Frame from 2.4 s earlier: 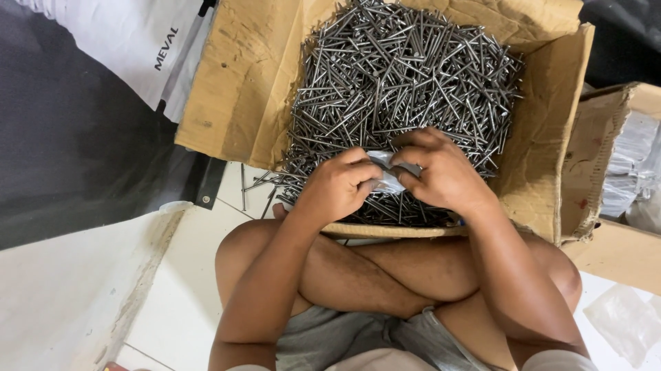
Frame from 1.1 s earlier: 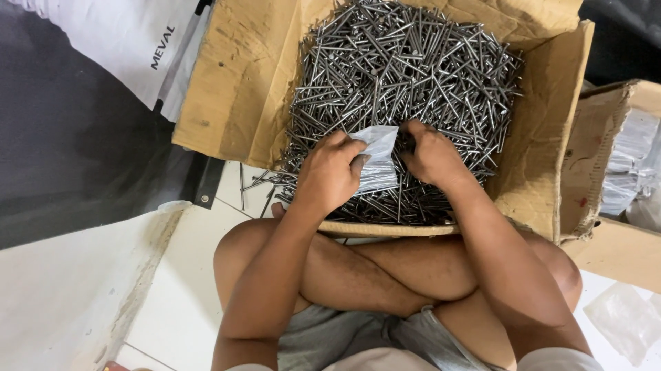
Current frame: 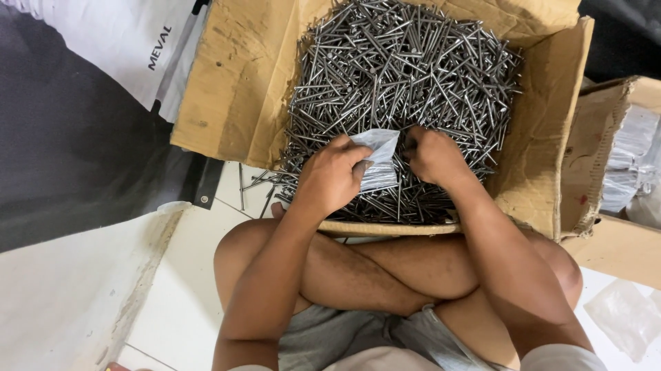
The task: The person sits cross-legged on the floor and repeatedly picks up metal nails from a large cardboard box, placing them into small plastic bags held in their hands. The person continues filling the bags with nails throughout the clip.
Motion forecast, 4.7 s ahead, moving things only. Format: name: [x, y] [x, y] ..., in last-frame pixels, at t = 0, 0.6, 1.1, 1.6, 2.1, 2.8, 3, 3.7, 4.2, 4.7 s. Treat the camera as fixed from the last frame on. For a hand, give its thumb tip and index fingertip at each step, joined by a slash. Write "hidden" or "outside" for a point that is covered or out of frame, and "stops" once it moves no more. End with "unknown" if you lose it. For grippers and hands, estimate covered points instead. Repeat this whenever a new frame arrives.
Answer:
small clear plastic bag: [377, 160] [377, 160] [378, 159] [388, 163] [388, 167] [389, 166] [386, 161] [379, 156] stops
first pinch of metal nails: hidden hidden [420, 131] [405, 139] [395, 154] hidden hidden hidden hidden hidden
left hand: [366, 167]/[372, 157] [367, 166]/[372, 157] [365, 165]/[371, 164] [373, 168]/[385, 168] [378, 171]/[387, 171] [373, 167]/[382, 168] [370, 162]/[378, 163] [364, 154]/[367, 153] [365, 154]/[364, 144] [361, 154]/[365, 147]
right hand: [409, 161]/[408, 152] [426, 159]/[424, 146] [412, 138]/[415, 126] [404, 143]/[409, 127] [395, 161]/[389, 151] [401, 151]/[392, 145] [411, 135]/[405, 125] [405, 161]/[403, 139] [406, 162]/[401, 154] [419, 120]/[428, 111]

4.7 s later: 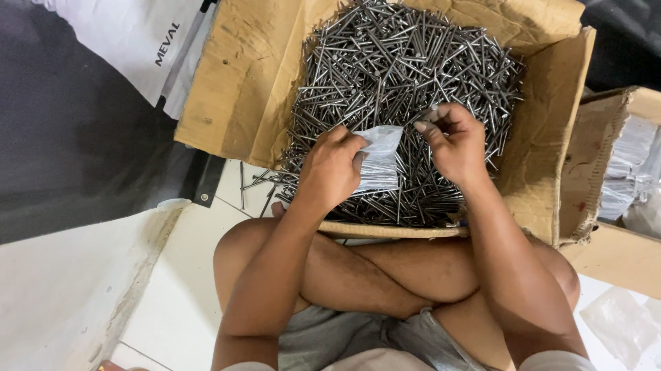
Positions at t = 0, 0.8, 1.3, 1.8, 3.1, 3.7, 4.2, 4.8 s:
small clear plastic bag: [379, 158] [386, 169] [385, 163] [382, 163] [383, 163] [389, 170] stops
second pinch of metal nails: [428, 116] [389, 147] hidden hidden hidden hidden hidden hidden
third pinch of metal nails: hidden hidden hidden hidden [442, 112] [398, 156] hidden hidden
left hand: [363, 155]/[366, 148] [373, 172]/[377, 177] [367, 167]/[374, 171] [363, 165]/[372, 168] [366, 168]/[373, 170] [373, 173]/[382, 176] [373, 171]/[380, 175] [364, 166]/[373, 170]
right hand: [421, 123]/[429, 115] [394, 156]/[390, 143] [404, 143]/[400, 135] [410, 156]/[402, 138] [441, 111]/[445, 106] [407, 152]/[396, 150] [398, 157]/[393, 155] [419, 131]/[424, 93]

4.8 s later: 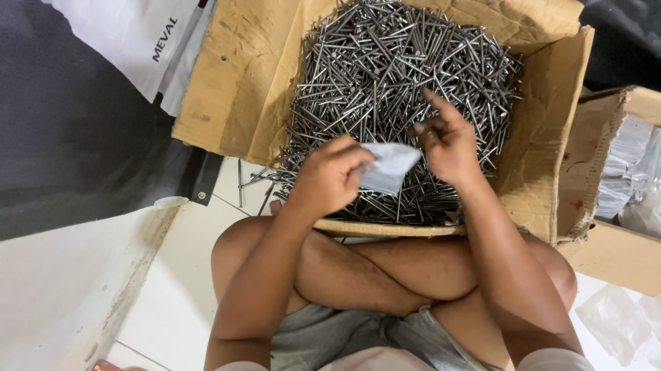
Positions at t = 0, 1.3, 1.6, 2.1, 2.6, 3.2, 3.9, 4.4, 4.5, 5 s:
small clear plastic bag: [387, 168] [378, 164] [379, 166] [377, 168] [378, 175] [379, 172] [370, 168] [373, 166] [374, 167] [375, 182]
fourth pinch of metal nails: hidden hidden [434, 119] [392, 142] [375, 154] hidden hidden hidden hidden hidden
left hand: [362, 163]/[372, 167] [363, 162]/[369, 162] [361, 165]/[371, 166] [361, 167]/[371, 168] [361, 166]/[374, 169] [361, 168]/[372, 173] [359, 142]/[341, 124] [353, 162]/[353, 152] [351, 162]/[352, 152] [352, 184]/[347, 176]
right hand: [418, 128]/[423, 89] [408, 151]/[400, 139] [423, 121]/[422, 111] [391, 148]/[393, 132] [385, 163]/[373, 151] [388, 168]/[381, 141] [395, 169]/[393, 155] [393, 168]/[390, 150] [394, 169]/[392, 153] [399, 182]/[395, 168]

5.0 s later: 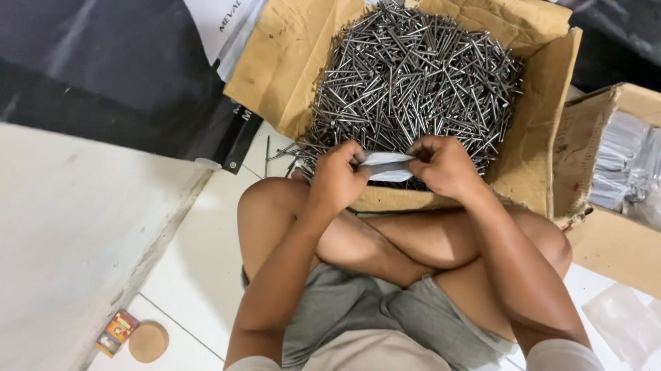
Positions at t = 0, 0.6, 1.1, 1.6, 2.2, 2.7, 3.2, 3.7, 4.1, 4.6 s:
small clear plastic bag: [388, 167] [389, 143] [381, 162] [386, 144] [400, 157] [390, 153] [393, 175] [392, 177] [392, 175] [392, 160]
left hand: [368, 168]/[363, 160] [380, 162]/[372, 153] [380, 150]/[386, 134] [370, 149]/[369, 142] [398, 157]/[398, 141] [387, 159]/[383, 165] [386, 180]/[379, 176] [381, 171]/[376, 167] [381, 174]/[381, 161] [381, 149]/[386, 147]
right hand: [410, 167]/[407, 156] [395, 177]/[394, 166] [399, 162]/[399, 136] [402, 146]/[401, 150] [409, 138]/[409, 145] [407, 152]/[401, 145] [409, 187]/[400, 174] [409, 180]/[400, 162] [407, 176]/[404, 164] [407, 170]/[411, 153]

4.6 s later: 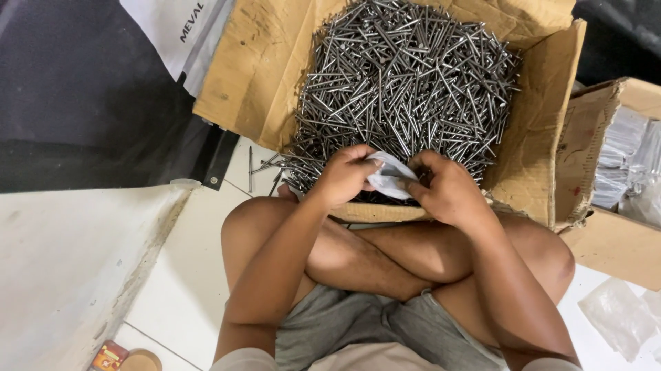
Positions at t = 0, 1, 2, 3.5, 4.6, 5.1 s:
small clear plastic bag: [390, 176] [384, 179] [389, 191] [385, 195] stops
left hand: [378, 164]/[382, 161] [365, 171]/[365, 161] [371, 189]/[368, 177] [374, 186]/[370, 174] [359, 160]/[370, 151] [340, 193]/[349, 164]
right hand: [407, 189]/[411, 169] [407, 193]/[406, 167] [403, 190]/[401, 178] [394, 210]/[391, 169] [402, 177]/[390, 161] [402, 164]/[396, 159]

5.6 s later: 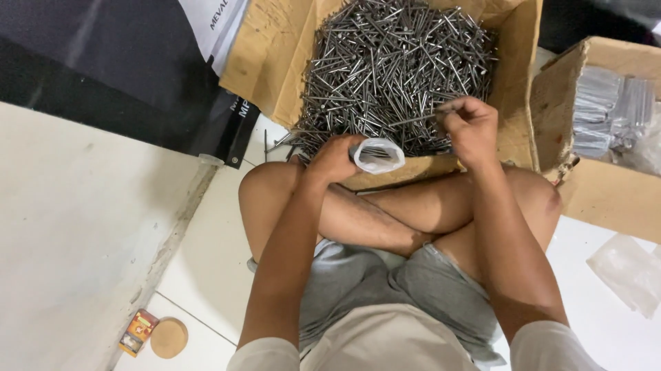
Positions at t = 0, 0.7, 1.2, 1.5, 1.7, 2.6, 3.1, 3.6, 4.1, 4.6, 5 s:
long metal nail: [421, 117] [399, 148] [400, 141] [403, 138] [404, 141] [385, 146] [384, 149] hidden hidden hidden hidden
left hand: [366, 172]/[370, 146] [374, 167]/[371, 151] [373, 164]/[370, 145] [379, 162]/[369, 142] [380, 164]/[370, 142] [371, 159]/[373, 146] [367, 155]/[373, 144] [373, 158]/[361, 139] [367, 147]/[356, 144] [367, 159]/[353, 138] [365, 153]/[355, 144]
right hand: [443, 113]/[441, 108] [414, 150]/[420, 142] [417, 147]/[421, 137] [419, 142]/[426, 134] [418, 144]/[423, 138] [401, 150]/[400, 144] [397, 152]/[395, 147] [396, 151]/[396, 140] [409, 151]/[405, 136] [401, 166]/[402, 165] [405, 171]/[405, 169]

